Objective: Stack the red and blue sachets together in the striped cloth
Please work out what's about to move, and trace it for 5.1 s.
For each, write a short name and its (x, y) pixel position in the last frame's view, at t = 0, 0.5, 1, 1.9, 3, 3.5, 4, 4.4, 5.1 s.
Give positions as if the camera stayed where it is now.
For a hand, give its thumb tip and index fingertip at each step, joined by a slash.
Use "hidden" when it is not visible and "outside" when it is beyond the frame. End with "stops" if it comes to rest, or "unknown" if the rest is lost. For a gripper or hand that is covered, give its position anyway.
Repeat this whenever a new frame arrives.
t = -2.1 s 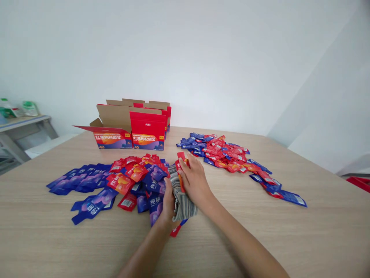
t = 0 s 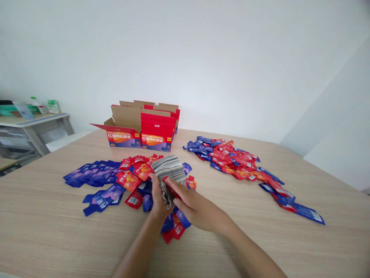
striped cloth: (169, 173) (179, 182) (186, 198) (166, 176) (183, 183) (179, 182) (181, 182) (187, 187) (180, 192)
red sachet: (172, 189) (194, 172) (195, 177) (206, 169) (172, 265) stops
red sachet: hidden hidden hidden hidden hidden hidden hidden (224, 172) (187, 180)
blue sachet: hidden hidden hidden hidden (266, 187) (254, 188) (238, 188) (225, 189) (225, 189)
red sachet: (285, 203) (285, 203) (285, 203) (285, 203) hidden hidden hidden (220, 195) (220, 195)
blue sachet: (308, 213) (308, 213) (308, 213) (308, 213) (308, 211) (289, 209) (266, 206) (248, 204) (248, 204)
left hand: (155, 170)/(169, 176) (178, 187)/(181, 177) (178, 180)/(190, 174) (149, 176)/(168, 167) (167, 173)/(179, 167) (162, 171)/(176, 165) (162, 171)/(178, 166) (172, 172)/(187, 170) (175, 175)/(187, 169)
right hand: (176, 202)/(163, 179) (186, 174)/(183, 161) (193, 168)/(192, 155) (202, 160)/(196, 156) (262, 184)/(281, 189) unknown

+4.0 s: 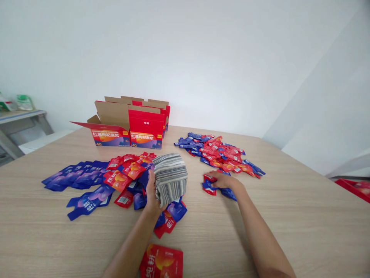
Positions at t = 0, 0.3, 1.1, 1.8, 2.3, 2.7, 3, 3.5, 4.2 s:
striped cloth: (171, 178) (177, 183) (170, 188) (169, 186) (166, 181) (170, 176) (175, 197) (172, 177) (166, 187)
red sachet: hidden (212, 166) (177, 176) (176, 177) (174, 188) (171, 190) (179, 180) (168, 196) (176, 179)
blue sachet: (225, 181) (213, 182) stops
blue sachet: (249, 195) (230, 195) stops
left hand: (152, 169)/(168, 163) (161, 169)/(176, 166) (164, 172)/(177, 166) (162, 171)/(173, 171) (159, 172)/(171, 173) (160, 173)/(171, 174) (166, 174)/(180, 172) (156, 172)/(166, 180) (158, 170)/(172, 165)

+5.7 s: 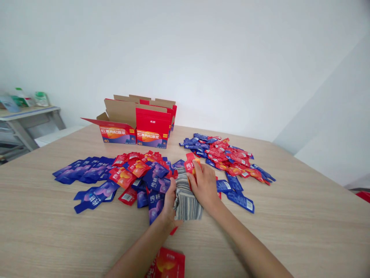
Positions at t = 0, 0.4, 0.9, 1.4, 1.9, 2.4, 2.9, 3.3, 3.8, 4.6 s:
striped cloth: (186, 199) (184, 199) (175, 179) (185, 201) (147, 167) (134, 168) (139, 165) (182, 195) (182, 203) (188, 204)
red sachet: (192, 166) (184, 179) (180, 188) (182, 176) (132, 166) (109, 177) (94, 192) stops
blue sachet: (223, 185) (223, 185) (223, 185) (223, 185) (213, 184) (218, 185) (222, 165) (190, 176) (181, 174) (180, 182)
left hand: (177, 177)/(193, 175) (176, 178)/(189, 178) (161, 169)/(176, 167) (186, 179)/(188, 174) (129, 168)/(132, 157) (111, 171)/(118, 154) (118, 167)/(127, 154) (175, 173)/(189, 172) (173, 176)/(188, 173) (180, 177)/(195, 180)
right hand: (190, 172)/(193, 161) (183, 182)/(180, 166) (199, 201)/(181, 195) (187, 175)/(182, 170) (218, 192)/(214, 181) (219, 185)/(220, 182) (222, 161)/(228, 165) (195, 170)/(194, 164) (176, 192)/(177, 174) (177, 196)/(177, 170)

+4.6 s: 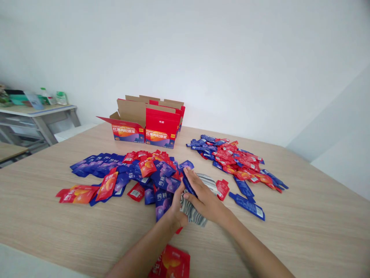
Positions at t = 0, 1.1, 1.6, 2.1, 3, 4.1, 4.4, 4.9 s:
striped cloth: (195, 205) (196, 207) (181, 181) (180, 182) (179, 185) (191, 200) (190, 192) (202, 216)
blue sachet: (188, 181) (195, 183) (183, 185) (190, 182) (190, 181) (190, 174) (182, 172) (201, 192)
left hand: (187, 177)/(203, 181) (186, 177)/(200, 174) (171, 170)/(185, 167) unknown
right hand: (184, 195)/(185, 170) (198, 179)/(191, 171) (183, 201)/(180, 184) (183, 196)/(184, 171) (193, 182)/(188, 175) (188, 185)/(195, 163) (191, 180)/(200, 160) (199, 175)/(209, 158)

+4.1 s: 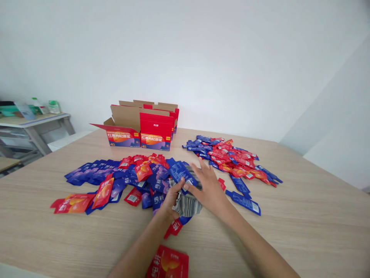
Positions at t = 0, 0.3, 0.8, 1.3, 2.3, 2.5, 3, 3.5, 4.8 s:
striped cloth: (187, 201) (186, 193) (199, 216) (189, 203) (167, 177) (170, 181) (156, 169) (143, 163) (155, 168)
blue sachet: (184, 175) (177, 174) (196, 192) (182, 178) hidden hidden hidden hidden hidden
pile of red and blue sachets: (149, 180) (149, 180) (149, 180) (149, 180) (149, 180) (136, 180) (126, 183) hidden (126, 169)
left hand: (185, 179)/(193, 181) (181, 176)/(188, 180) (199, 194)/(205, 199) (186, 182)/(193, 186) (158, 164)/(163, 163) (160, 166)/(165, 166) (143, 163)/(150, 158) (125, 163)/(134, 153) (142, 166)/(149, 156)
right hand: (184, 186)/(189, 164) (186, 181)/(194, 160) (194, 175)/(203, 158) (183, 193)/(190, 165) (171, 210)/(174, 190) (167, 230)/(169, 203) (162, 230)/(165, 197) unknown

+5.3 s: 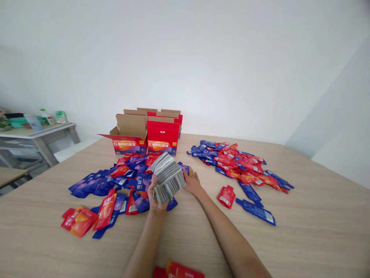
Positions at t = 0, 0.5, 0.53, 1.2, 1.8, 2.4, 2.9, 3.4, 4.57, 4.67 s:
striped cloth: (168, 178) (168, 177) (169, 176) (165, 176) (170, 178) (181, 185) (180, 185) (200, 209) (190, 185) (196, 189)
red sachet: (181, 271) (181, 271) (181, 271) (177, 261) hidden hidden (158, 210) stops
red sachet: (227, 196) (227, 196) (227, 196) (227, 196) (227, 196) (209, 190) (209, 187) (197, 187) (181, 199) (181, 195)
left hand: (154, 175)/(161, 167) (155, 174)/(161, 165) (155, 173)/(161, 165) (149, 173)/(156, 164) (153, 173)/(161, 165) (170, 175)/(179, 170) (170, 176)/(181, 174) (188, 183)/(199, 180) (175, 182)/(180, 183) (176, 184)/(179, 182)

